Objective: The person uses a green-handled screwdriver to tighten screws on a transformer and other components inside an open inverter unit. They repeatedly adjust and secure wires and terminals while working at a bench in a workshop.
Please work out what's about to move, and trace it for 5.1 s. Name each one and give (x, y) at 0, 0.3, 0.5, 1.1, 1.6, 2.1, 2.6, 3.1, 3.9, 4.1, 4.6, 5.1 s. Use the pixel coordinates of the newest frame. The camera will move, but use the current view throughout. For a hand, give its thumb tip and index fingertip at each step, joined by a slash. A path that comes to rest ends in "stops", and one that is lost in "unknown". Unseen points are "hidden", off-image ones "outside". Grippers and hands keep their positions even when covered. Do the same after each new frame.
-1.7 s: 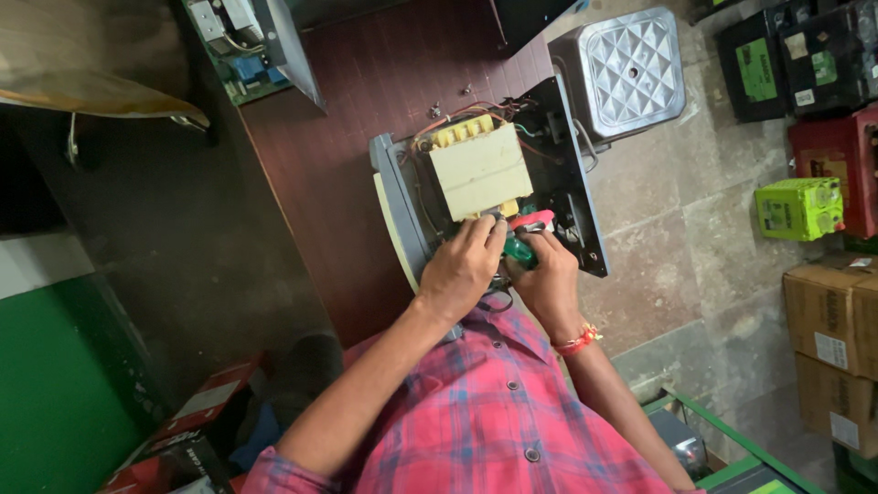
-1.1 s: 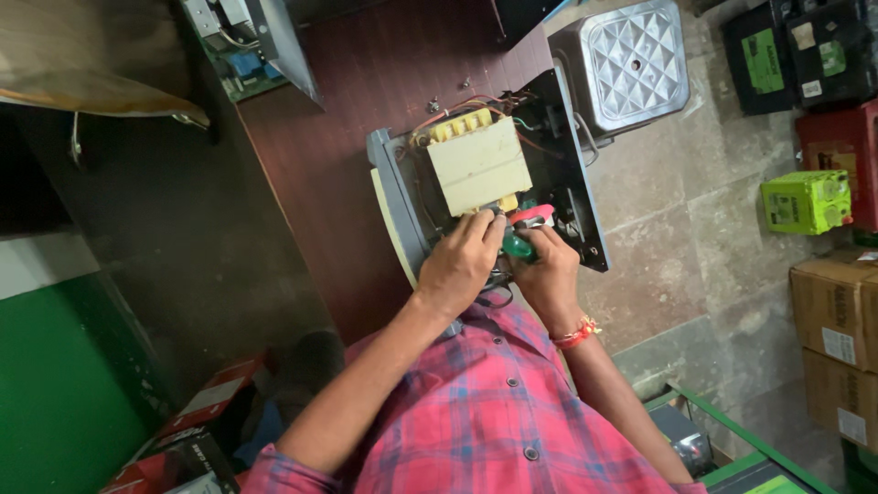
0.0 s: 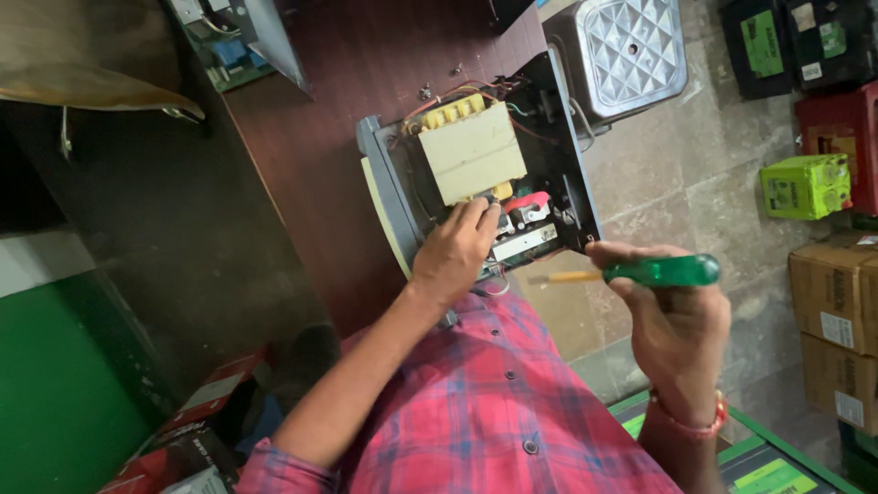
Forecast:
green-handled screwdriver: (634, 272) (609, 249) (602, 245) (583, 252) (569, 246) (579, 241) (576, 238) (569, 240) (561, 246) (563, 242) (568, 245) (562, 248)
right hand: (612, 277)/(615, 249) (590, 247)/(617, 229) (585, 241)/(609, 226) (551, 251)/(598, 235) (540, 241)/(542, 229) (528, 238)/(543, 223) (526, 236)/(539, 222) (525, 238)/(534, 218) (517, 241)/(533, 231) (526, 244)/(521, 229) (531, 244)/(527, 232) (537, 249)/(524, 232)

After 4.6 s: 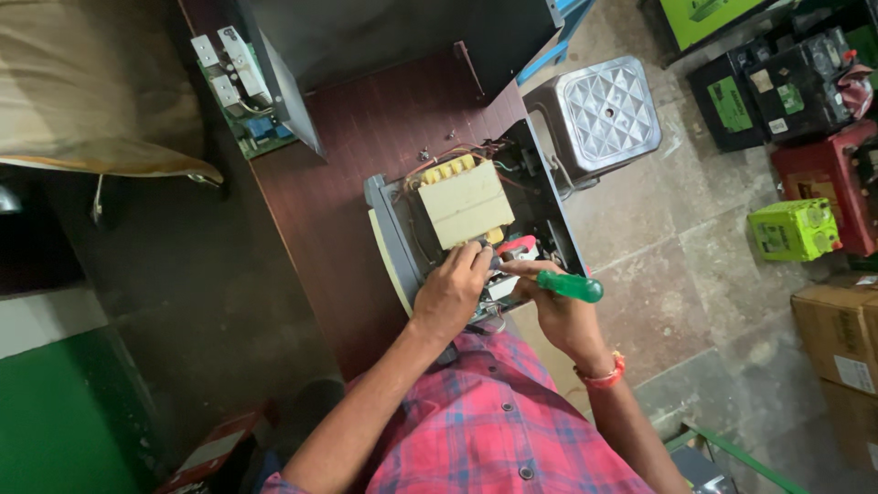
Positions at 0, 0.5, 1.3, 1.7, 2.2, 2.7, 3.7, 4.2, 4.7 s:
green-handled screwdriver: (554, 281) (548, 284) (557, 286) (553, 279) (541, 278) (544, 281) (550, 290) (542, 291) (545, 300)
left hand: (487, 275)/(487, 252) (485, 272)/(487, 250) (488, 273)/(487, 250) (484, 273)/(489, 252) (482, 271)/(488, 250) (484, 270)/(490, 251) (406, 139)/(410, 128) (419, 143)/(416, 140) (413, 146)/(413, 142)
right hand: (521, 282)/(517, 271) (526, 286)/(513, 271) (522, 287)/(518, 268) (513, 281)/(522, 268) (506, 277)/(512, 265) (518, 276)/(508, 269) (510, 283)/(513, 272) stops

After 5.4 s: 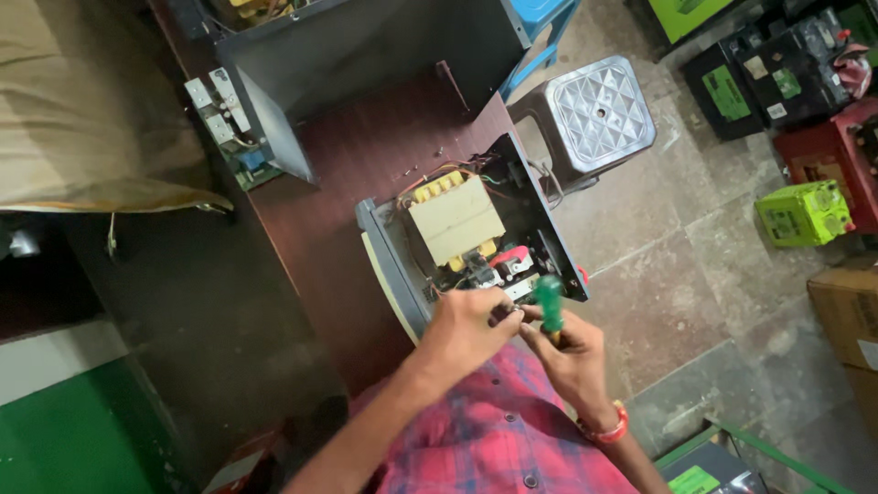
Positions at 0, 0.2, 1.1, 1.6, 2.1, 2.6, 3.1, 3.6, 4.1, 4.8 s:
green-handled screwdriver: (550, 307) (536, 319) (544, 264) (519, 248) (517, 246) (519, 249) (512, 242) stops
left hand: (520, 314)/(511, 308) (518, 330)/(517, 325) (518, 266)/(511, 263) (509, 264)/(507, 266) stops
right hand: (529, 326)/(529, 313) (521, 341)/(524, 329) (540, 289)/(551, 286) (526, 270)/(531, 265) (527, 268)/(529, 264) (531, 271)/(531, 259) (529, 270)/(526, 260) (528, 268)/(524, 260) stops

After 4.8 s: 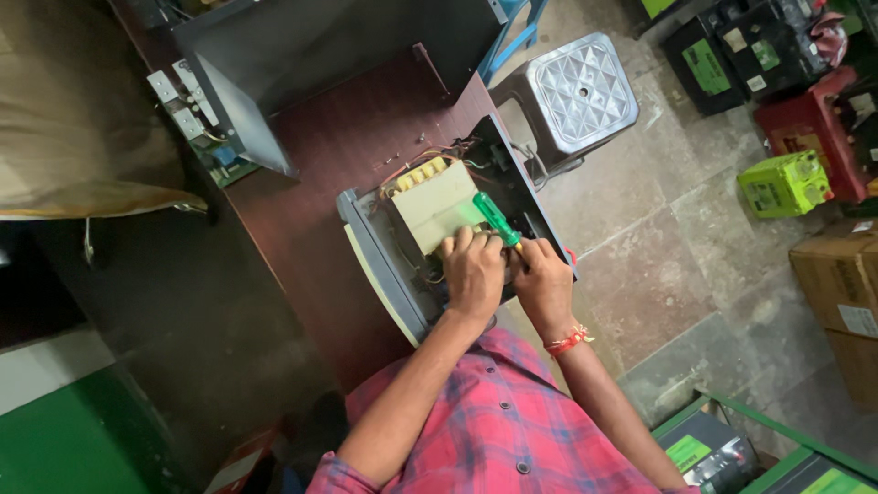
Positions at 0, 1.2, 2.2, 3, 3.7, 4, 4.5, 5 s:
green-handled screwdriver: (503, 228) (503, 228) (504, 224) (605, 249) (566, 250) (568, 250) (567, 243) (562, 245)
left hand: (500, 248)/(499, 246) (497, 249)/(497, 250) (499, 248)/(497, 248) (499, 252)/(500, 230) (499, 252)/(499, 230) (496, 249)/(498, 230) (495, 249)/(512, 229) (498, 248)/(508, 230)
right hand: (512, 251)/(517, 243) (511, 251)/(517, 247) (511, 253)/(515, 244) (567, 249)/(556, 241) (533, 249)/(541, 240) (535, 256)/(526, 240) (530, 250)/(521, 239) (527, 253)/(524, 242)

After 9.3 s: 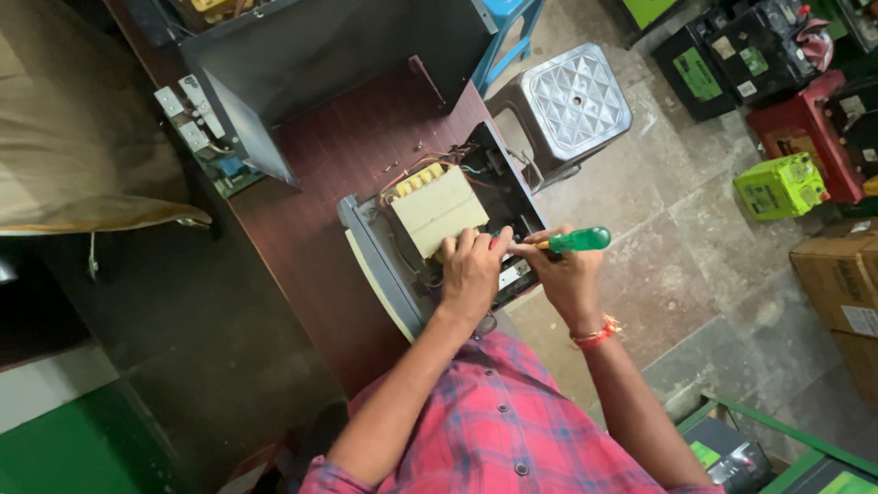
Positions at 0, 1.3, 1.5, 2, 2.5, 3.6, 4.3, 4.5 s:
left hand: (499, 254)/(509, 229) (497, 252)/(504, 229) (497, 253)/(503, 229) (502, 251)/(505, 236) (498, 252)/(503, 242) (502, 250)/(501, 247) (504, 250)/(507, 236) (505, 248)/(508, 234)

